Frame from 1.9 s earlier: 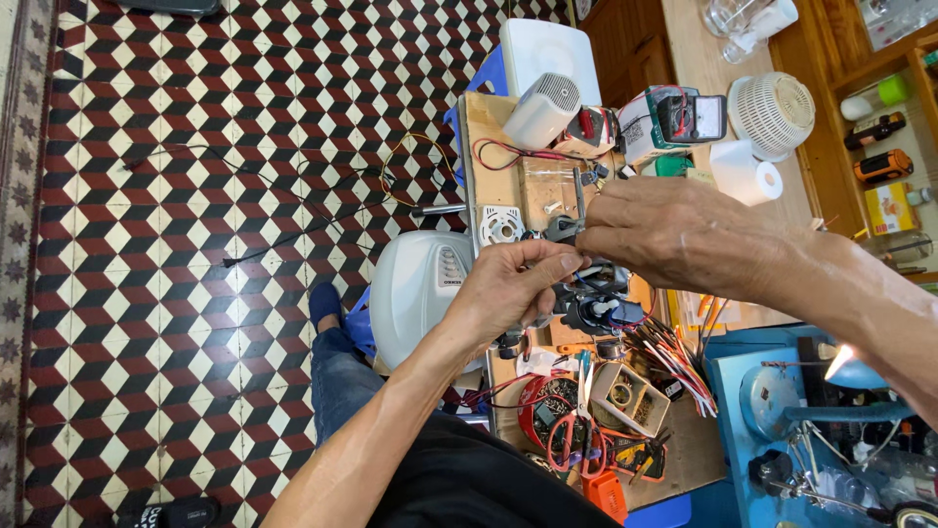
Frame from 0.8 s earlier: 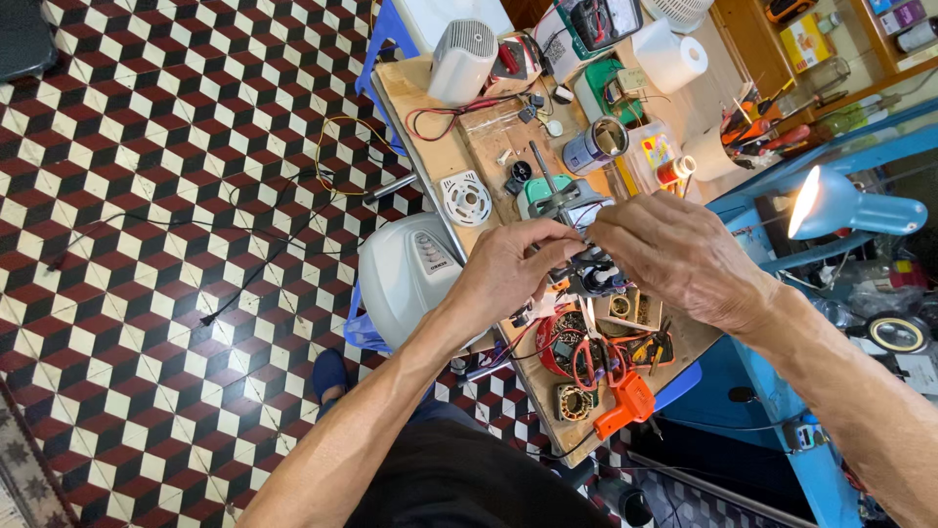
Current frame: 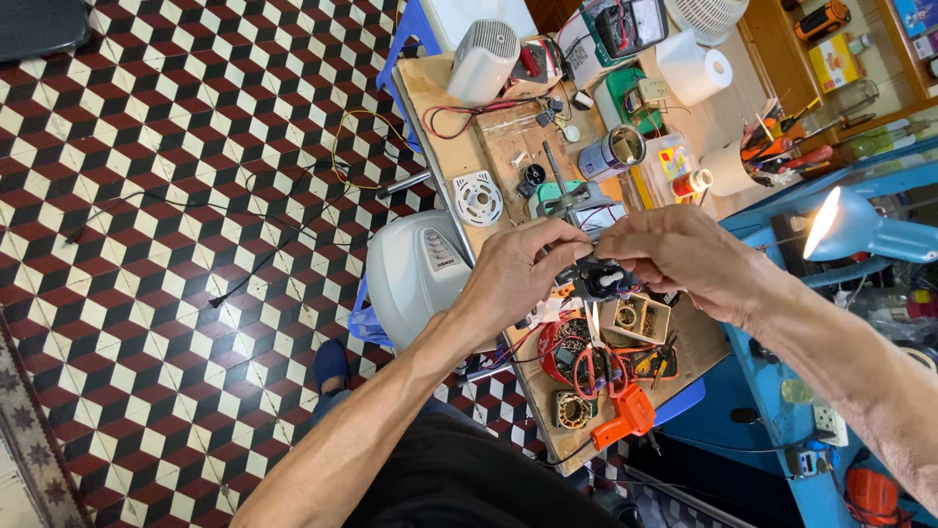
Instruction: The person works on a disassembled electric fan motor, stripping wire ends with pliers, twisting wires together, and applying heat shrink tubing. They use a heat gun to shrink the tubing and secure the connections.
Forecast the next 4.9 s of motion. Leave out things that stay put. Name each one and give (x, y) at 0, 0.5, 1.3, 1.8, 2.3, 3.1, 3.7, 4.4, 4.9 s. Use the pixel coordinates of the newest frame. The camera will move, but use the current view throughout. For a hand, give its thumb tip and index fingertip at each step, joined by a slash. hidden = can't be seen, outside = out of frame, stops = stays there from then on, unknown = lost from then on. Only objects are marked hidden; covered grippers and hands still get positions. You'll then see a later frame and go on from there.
red-handled scissors: (596, 353) (596, 353) (596, 353) (596, 353) (596, 353) (596, 353) (588, 365) (676, 416) (533, 377)
left hand: (585, 248)/(589, 246) (586, 256)/(587, 259) (589, 267)/(591, 263) (590, 267)/(591, 262) (580, 257)/(582, 259) (563, 263)/(563, 255) (579, 257)/(569, 248) (576, 264)/(581, 250) (572, 267)/(585, 256)
right hand: (599, 239)/(590, 259) (627, 282)/(604, 243) (620, 269)/(616, 239) (616, 262)/(607, 252) (605, 315)/(603, 246) (715, 344)/(711, 342) (577, 385)/(599, 388) (619, 421)/(633, 404) (497, 369)/(524, 395)

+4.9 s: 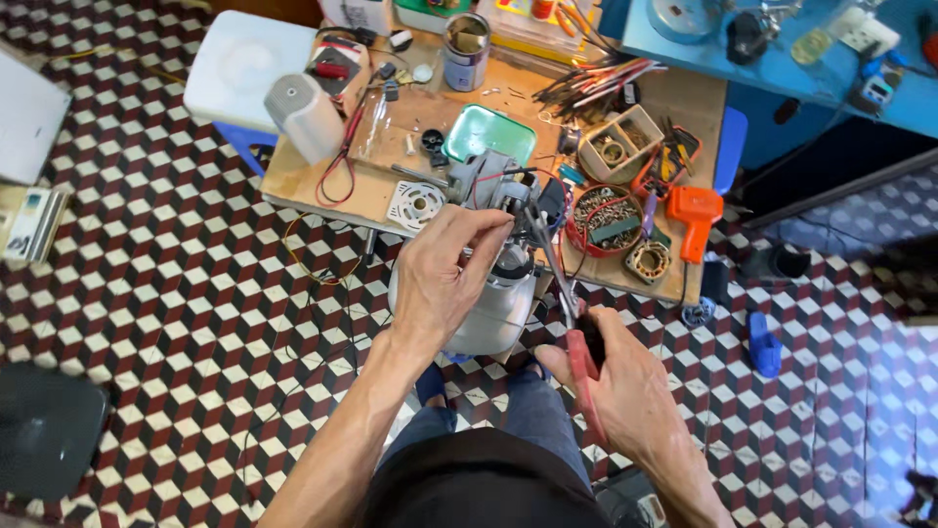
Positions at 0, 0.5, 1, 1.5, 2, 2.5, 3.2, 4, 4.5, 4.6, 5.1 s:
red-handled scissors: (572, 320) (525, 330) (517, 339) (502, 341) (480, 441) (412, 394) (408, 327) (400, 316) (411, 311) stops
twisted fan motor wires: (511, 214) (497, 240) (510, 253) (523, 257) (463, 169) (496, 201) (508, 231) (512, 252) (505, 253) stops
left hand: (503, 234)/(502, 219) (488, 261)/(487, 247) (499, 276)/(507, 260) (507, 277)/(516, 265) (429, 184)/(448, 159) (451, 205)/(474, 178) (467, 215)/(492, 149) (463, 231)/(468, 215) (460, 236)/(461, 227) stops
right hand: (542, 348)/(581, 333) (494, 352)/(547, 346) (482, 356)/(530, 356) (470, 347)/(501, 370) (446, 427)/(475, 433) (372, 381)/(404, 380) (379, 315)/(405, 356) (377, 293)/(372, 345) (381, 296)/(413, 358) (379, 295)/(407, 357) (381, 296)/(392, 359)

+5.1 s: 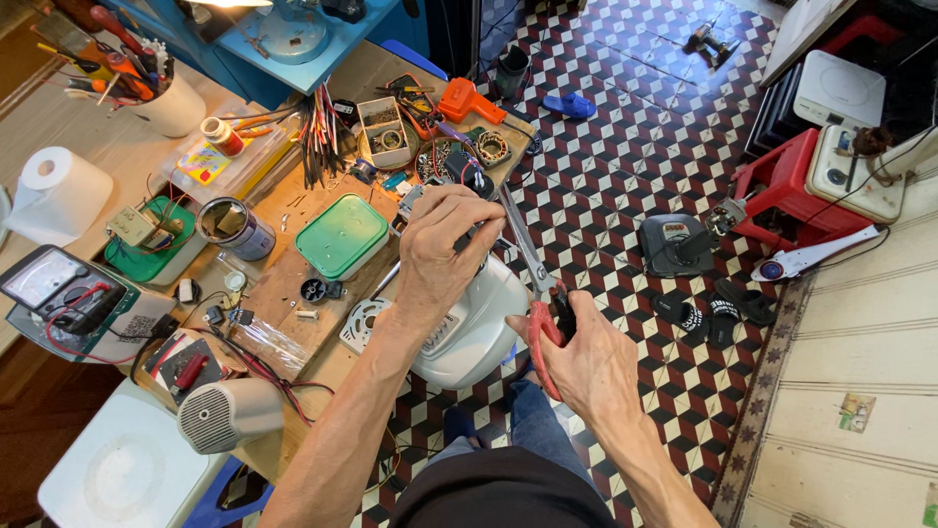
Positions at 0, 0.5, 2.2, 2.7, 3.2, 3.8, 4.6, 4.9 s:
red-handled scissors: (541, 293) (565, 283) (416, 131) (416, 131) (416, 131) (404, 129) (413, 188) (409, 195)
orange soldering gun: (465, 100) (465, 100) (478, 95) (548, 65) (409, 87) (408, 100) (403, 99) (399, 92)
twisted fan motor wires: (503, 210) (496, 212) hidden (477, 194) stops
right hand: (511, 323)/(567, 331) (541, 305)/(563, 315) (495, 107)/(500, 89) (525, 86)/(525, 88) (412, 102)/(421, 104) (412, 112)/(421, 114) (404, 111)/(413, 115) (400, 107)/(409, 112)

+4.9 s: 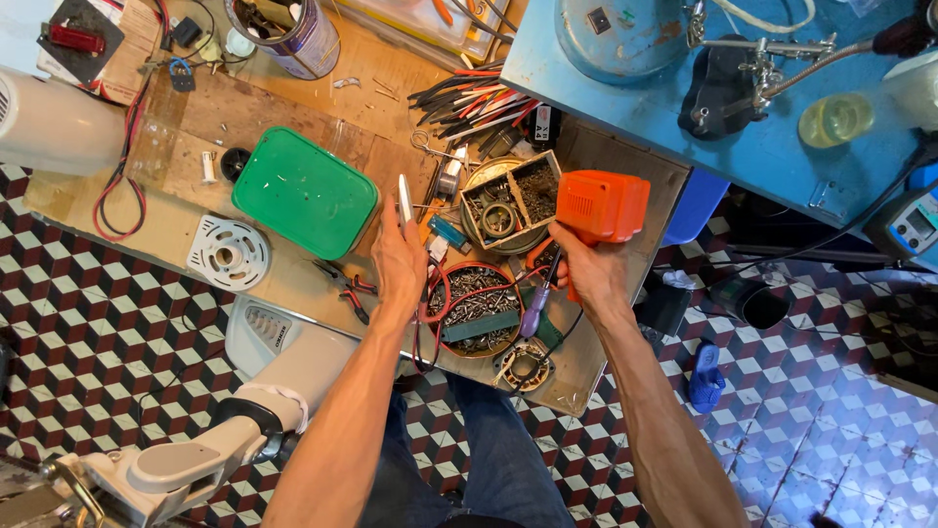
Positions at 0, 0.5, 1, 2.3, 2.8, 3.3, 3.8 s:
orange soldering gun: (598, 210) (592, 213) (598, 217) (634, 446) (633, 439) (659, 418) (647, 375)
small spool of solder wire: (450, 173) (450, 173) (450, 173) (450, 173) (450, 173) (446, 178) (390, 239)
left hand: (411, 220)/(389, 192) (440, 293)/(415, 262) (439, 327)/(414, 293) (424, 368)/(428, 355) (449, 179)/(439, 176) (430, 134)/(420, 142) (390, 213)/(399, 211)
right hand: (552, 228)/(558, 236) (550, 233)/(557, 237) (552, 234)/(562, 233) (571, 441)/(578, 410) (570, 429)/(572, 409) (590, 402)/(595, 390) (581, 362)/(587, 348)

